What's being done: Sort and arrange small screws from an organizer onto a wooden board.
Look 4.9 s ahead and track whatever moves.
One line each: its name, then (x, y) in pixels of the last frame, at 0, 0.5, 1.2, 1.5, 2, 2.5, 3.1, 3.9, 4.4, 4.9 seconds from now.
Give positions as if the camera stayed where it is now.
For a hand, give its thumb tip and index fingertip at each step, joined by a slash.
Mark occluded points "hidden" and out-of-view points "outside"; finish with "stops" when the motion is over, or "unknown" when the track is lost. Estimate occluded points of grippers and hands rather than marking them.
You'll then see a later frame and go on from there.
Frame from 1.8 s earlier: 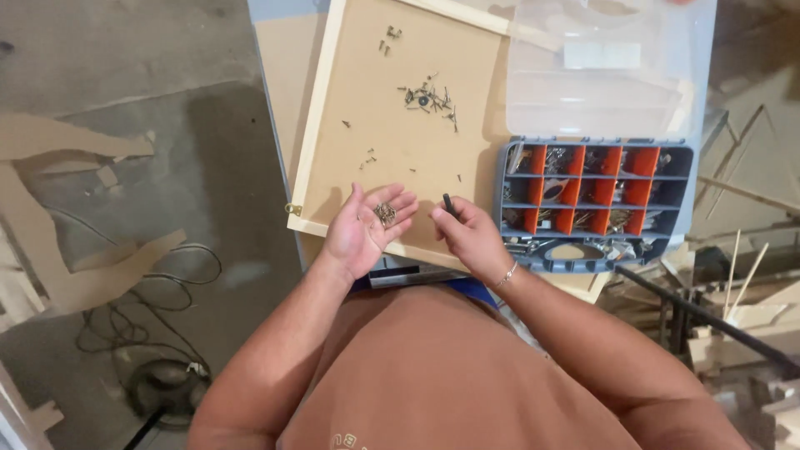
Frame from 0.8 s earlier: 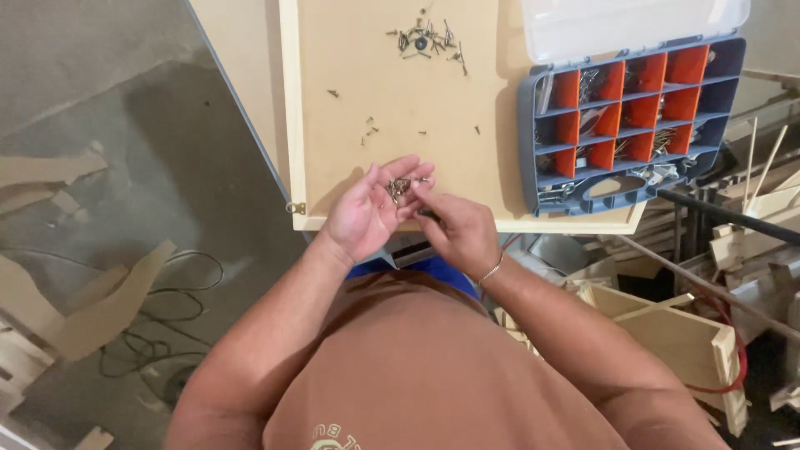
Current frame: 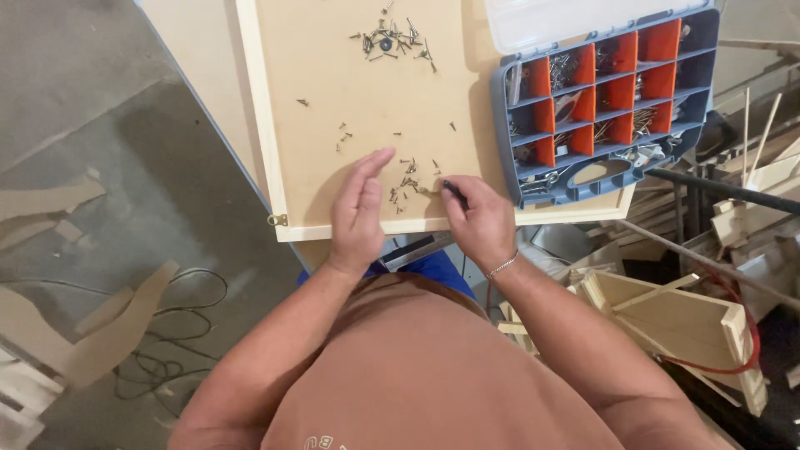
small black screwdriver: (454, 191) (442, 208) (434, 222) (430, 240) (461, 219) (469, 214) (469, 216) (442, 233) (434, 234) (448, 222)
left hand: (373, 183)/(391, 155) (405, 190)/(405, 191) (368, 195)/(370, 197) (378, 203)/(373, 210) (446, 178)/(436, 186) (447, 180)/(443, 182) (324, 154)/(324, 151) (339, 169)/(340, 168) (381, 193)/(377, 193) (366, 174)/(364, 180)
right hand: (445, 191)/(442, 184) (443, 211)/(439, 201) (437, 222)/(432, 208) (424, 229)/(424, 221) (451, 211)/(454, 206) (453, 208)/(456, 203) (451, 207)/(453, 205) (435, 221)/(438, 219) (430, 223)/(427, 209) (439, 216)/(440, 208)

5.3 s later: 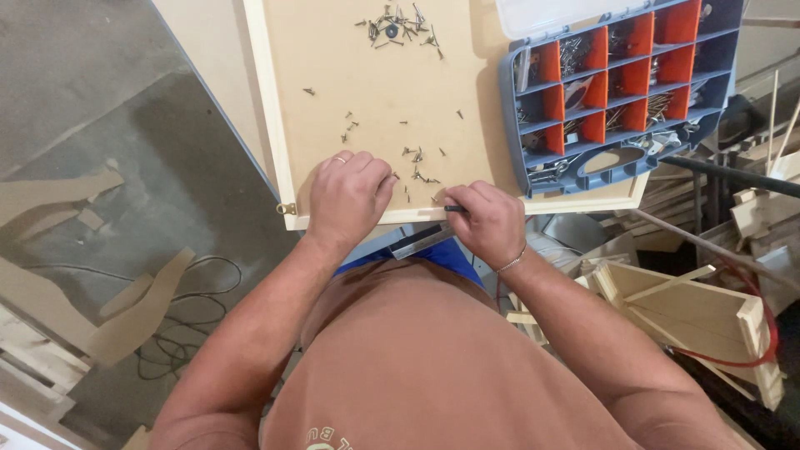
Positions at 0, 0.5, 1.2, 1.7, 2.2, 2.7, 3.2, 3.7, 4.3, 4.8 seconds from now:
small black screwdriver: (455, 209) (456, 208) (456, 207) (456, 206) (453, 202) (444, 190) (467, 206) (470, 204) (457, 188) (472, 175)
left hand: (389, 175)/(381, 183) (384, 185)/(379, 193) (393, 188)/(390, 187) (388, 183)/(382, 190) (340, 160)/(339, 150) (392, 162)/(393, 151) (426, 172)/(416, 177) (440, 171)/(430, 175) (422, 168)/(413, 171) (439, 174)/(428, 179)
right hand: (447, 200)/(447, 198) (445, 200)/(447, 197) (443, 200)/(446, 195) (445, 199)/(448, 196) (447, 198)/(445, 188) (446, 194)/(441, 175) (460, 202)/(463, 187) (461, 197)/(465, 197) (450, 186)/(452, 183) (466, 180)/(465, 170)

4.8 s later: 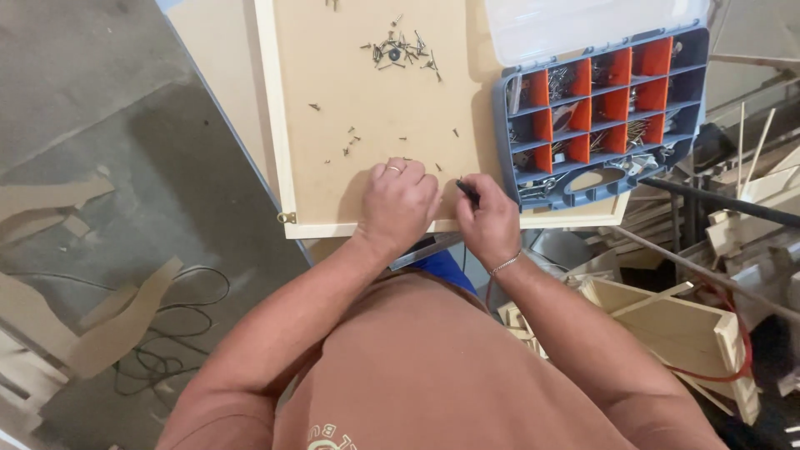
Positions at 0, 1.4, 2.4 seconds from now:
small black screwdriver: (468, 190) (468, 210) (467, 210)
left hand: (437, 187)/(426, 192) (312, 145)/(309, 146) (348, 132)/(346, 133)
right hand: (462, 194)/(461, 184) (456, 205)/(459, 200) (454, 204)/(458, 200)

